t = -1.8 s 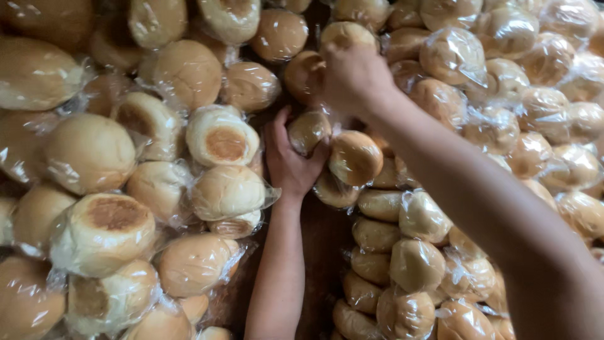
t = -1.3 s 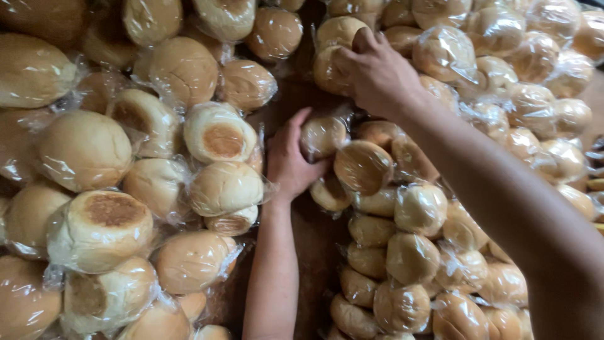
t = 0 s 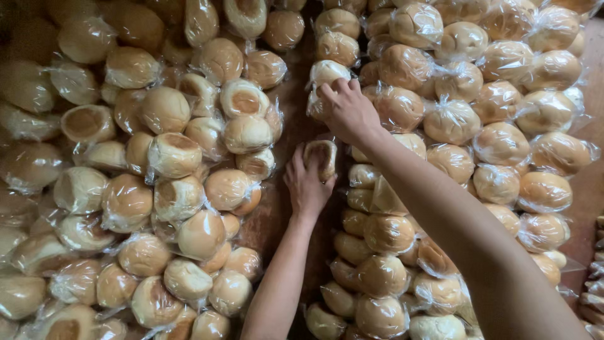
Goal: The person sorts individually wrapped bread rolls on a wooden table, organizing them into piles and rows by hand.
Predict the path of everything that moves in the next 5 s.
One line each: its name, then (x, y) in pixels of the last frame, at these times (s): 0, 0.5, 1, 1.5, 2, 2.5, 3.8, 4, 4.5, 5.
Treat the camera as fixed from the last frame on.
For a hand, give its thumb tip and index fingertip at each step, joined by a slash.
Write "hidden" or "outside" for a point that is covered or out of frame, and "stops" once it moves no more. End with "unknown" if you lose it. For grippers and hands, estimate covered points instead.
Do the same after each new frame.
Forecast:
wrapped golden bread roll: (337, 49) (337, 49) (337, 49) (337, 49) (337, 49) (337, 49) (337, 49) (337, 49) (337, 49) (343, 60)
wrapped pale roll with browned base: (321, 159) (316, 135) (324, 134) (322, 121) hidden hidden (328, 130) stops
wrapped pale round bread roll: (248, 134) (248, 134) (248, 134) (248, 134) (248, 134) (283, 111) (316, 147) (319, 148) (325, 155) (325, 155)
small wrapped bread roll: (256, 162) (256, 162) (256, 162) (256, 162) (256, 162) (256, 162) (308, 194) (317, 176) (317, 174) (313, 178)
left hand: (335, 179)/(318, 148) (330, 142)/(294, 124) (338, 147)/(317, 123) (347, 126)/(304, 87) (344, 115)/(310, 95) (345, 145)/(322, 127) (315, 189)/(294, 169) (310, 168)/(296, 162) (319, 116)/(300, 100) (344, 50)/(314, 25)
right hand: (323, 114)/(322, 90) (326, 120)/(318, 89) (328, 114)/(313, 88) (318, 91)/(316, 64) (274, 104)/(273, 70) (302, 101)/(292, 97) (329, 161)/(326, 144) (328, 161)/(329, 153) (323, 183)/(315, 167) (325, 199)/(314, 180)

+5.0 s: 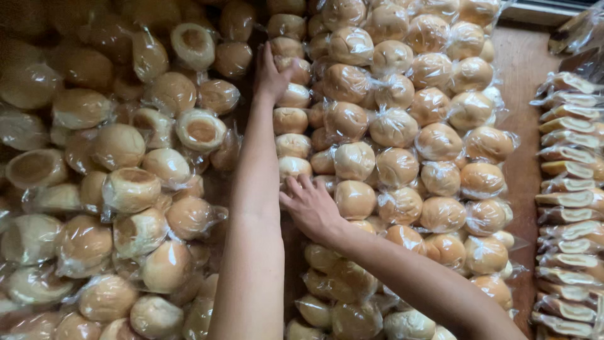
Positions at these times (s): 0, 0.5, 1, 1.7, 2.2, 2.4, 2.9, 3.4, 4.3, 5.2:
wrapped golden bread roll: (296, 71) (284, 73) hidden hidden hidden hidden hidden hidden hidden hidden
small wrapped bread roll: (279, 188) (276, 190) (285, 199) (285, 199) (285, 199) (285, 199) (285, 199) (285, 199) (285, 199) hidden
wrapped light golden bread roll: hidden (208, 214) (180, 212) (308, 217) (285, 218) (285, 208) (286, 208) (286, 208) (286, 208) hidden
wrapped tan bread roll: hidden hidden (167, 255) (276, 227) (267, 248) (270, 236) (278, 246) (269, 232) (282, 237) (282, 237)
wrapped orange-brown bread roll: hidden hidden hidden (203, 229) (203, 229) (216, 217) (272, 262) (258, 272) (280, 263) (280, 263)
wrapped cream bread roll: hidden hidden hidden hidden hidden hidden (159, 307) (167, 315) (265, 307) (268, 313)
small wrapped pale bread roll: hidden hidden hidden hidden hidden hidden hidden (220, 312) hidden (271, 298)
left hand: (297, 61)/(265, 39) (237, 133)/(225, 109) (186, 270)/(143, 249) (266, 248)/(275, 224) (260, 226)/(249, 202) (221, 230)/(201, 195) (257, 251)/(269, 247) (194, 313)/(156, 283) (264, 300)/(250, 286) (271, 301)/(251, 273)
right hand: (295, 206)/(282, 190) (291, 201)/(283, 188) (206, 251)/(185, 227) (305, 209)/(293, 192) (282, 274)/(264, 255) (280, 253)/(263, 241) (266, 267)/(283, 219) (263, 280)/(254, 265) (277, 313)/(271, 291) (285, 299)/(265, 284)

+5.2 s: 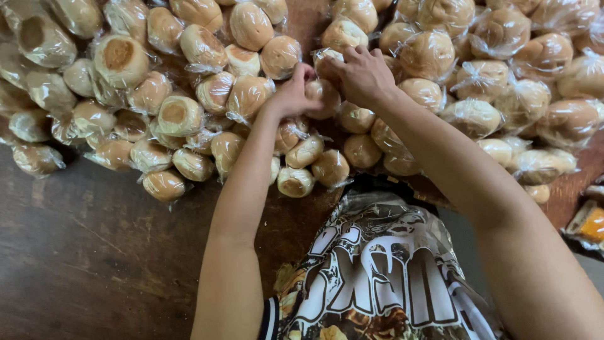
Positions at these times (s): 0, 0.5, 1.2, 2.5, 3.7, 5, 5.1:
small wrapped pale bread roll: (321, 97) (313, 97) (316, 97) (319, 85) stops
wrapped golden round bread roll: hidden hidden (304, 129) (329, 134) (314, 120) stops
small wrapped golden bread roll: (330, 168) (330, 168) (330, 168) (332, 188) (343, 194) (361, 183) (360, 180)
wrapped golden oval bread roll: (250, 98) (250, 98) (250, 98) (250, 98) (307, 85) (285, 74) (281, 92)
left hand: (320, 101)/(306, 72) (313, 122)/(293, 89) (307, 131)/(294, 113) (327, 132)/(303, 122) (291, 64)/(300, 42) (244, 60)/(265, 42) (247, 83)/(259, 64)
right hand: (340, 82)/(325, 60) (325, 122)/(323, 94) (323, 112)/(321, 92) (338, 205)/(318, 175) (341, 195)/(336, 173) (365, 158)/(344, 168) (366, 157)/(346, 166)

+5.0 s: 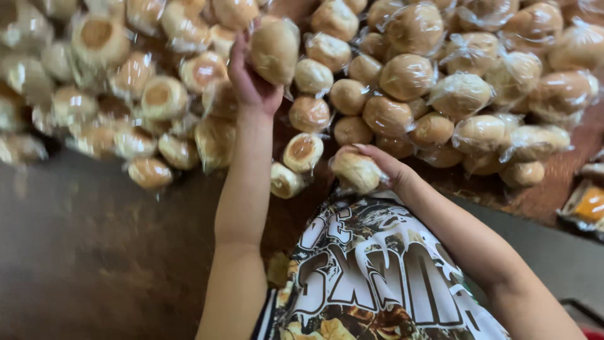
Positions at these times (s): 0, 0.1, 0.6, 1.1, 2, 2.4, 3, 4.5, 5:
wrapped cream roll with toasted base: (303, 152) (303, 152) (303, 152) (303, 152) (271, 138) (271, 132) (296, 83) hidden hidden
wrapped cream roll with toasted base: (285, 179) (285, 179) (285, 179) (285, 179) (244, 168) (239, 161) (246, 129) hidden hidden
small wrapped golden bread roll: (356, 171) (354, 168) (329, 167) (323, 171) (293, 162) (295, 158) (306, 154) hidden hidden
wrapped golden oval bread roll: (274, 51) (271, 67) (244, 163) (275, 200) (277, 183) (276, 180) (273, 186) hidden hidden
wrapped pale oval bread roll: hidden hidden hidden (242, 166) (226, 164) (224, 160) (224, 160) hidden hidden
left hand: (233, 40)/(255, 23) (236, 63)/(249, 46) (219, 171)/(223, 156) (288, 215)/(274, 193) (287, 194)/(265, 166) (283, 198)/(267, 166) (287, 198)/(260, 177) outside outside
right hand: (359, 145)/(338, 155) (359, 142)/(339, 152) (331, 168)/(320, 145) (336, 186)/(320, 159) (309, 174)/(280, 150) (312, 170)/(284, 149) (323, 171)/(291, 147) outside unknown

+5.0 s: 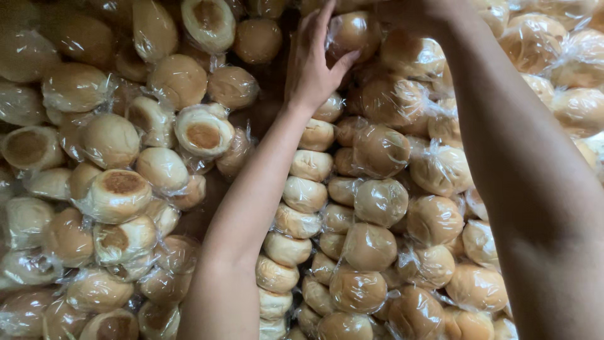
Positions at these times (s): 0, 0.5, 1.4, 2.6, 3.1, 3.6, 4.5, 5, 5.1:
wrapped brown bread roll: (234, 151) (234, 151) (234, 151) (234, 151) (241, 194) (333, 150) hidden hidden hidden
large wrapped golden bread roll: hidden hidden hidden (114, 149) (144, 134) (237, 206) (325, 197) (341, 204) (341, 204)
wrapped pale domed bread roll: hidden hidden hidden hidden hidden (127, 220) (127, 220) (99, 237) (82, 255)
left hand: (357, 54)/outside (362, 51)/outside (212, 100)/(155, 70) (210, 137)/(179, 94) (178, 146)/(131, 96) (236, 219)/(214, 168) (297, 211)/(283, 179) (136, 231)/(90, 210) (113, 250)/(88, 221)

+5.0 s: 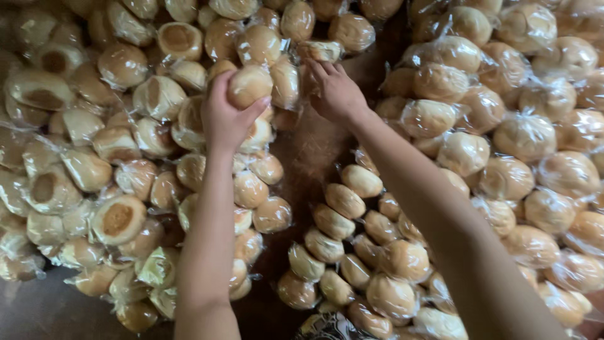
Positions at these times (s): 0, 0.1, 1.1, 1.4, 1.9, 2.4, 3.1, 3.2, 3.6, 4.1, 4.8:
wrapped pale domed bread roll: (249, 87) (241, 92) (376, 195) (408, 180) (416, 183) (424, 187) (424, 187) (424, 187) (424, 187) (424, 187) hidden
wrapped toasted bread roll: (311, 77) (313, 78) (412, 149) (427, 149) (435, 147) (435, 147) (435, 147) (435, 147) (435, 147) (435, 147) hidden
wrapped orange-brown round roll: hidden hidden (330, 165) (330, 165) (340, 155) (312, 165) (402, 223) (398, 201) (395, 189) stops
wrapped cream roll with brown base: hidden hidden (272, 206) (272, 206) (272, 206) (268, 193) (338, 214) (358, 227) (391, 237) (382, 232) (385, 240)
small wrapped tan bread roll: hidden hidden (290, 224) (290, 224) (290, 224) (290, 224) (290, 224) (290, 224) (290, 224) (286, 227) (312, 230)
left hand: (266, 101)/(237, 74) (254, 103)/(234, 82) (373, 214)/(371, 174) (402, 195)/(408, 154) (352, 176)/(342, 139) (284, 171)/(286, 150) (313, 190)/(307, 165) (339, 210)/(325, 174) (382, 235)/(363, 208) (332, 220)/(323, 208) (315, 229)/(292, 208)
right hand: (312, 100)/(306, 63) (311, 105)/(305, 68) (411, 170)/(425, 140) (431, 161)/(430, 145) (382, 172)/(383, 151) (315, 187)/(323, 151) (400, 247)/(428, 220) (404, 223)/(415, 205) (397, 238)/(399, 224) (378, 245)/(388, 220) (366, 277)/(384, 242)

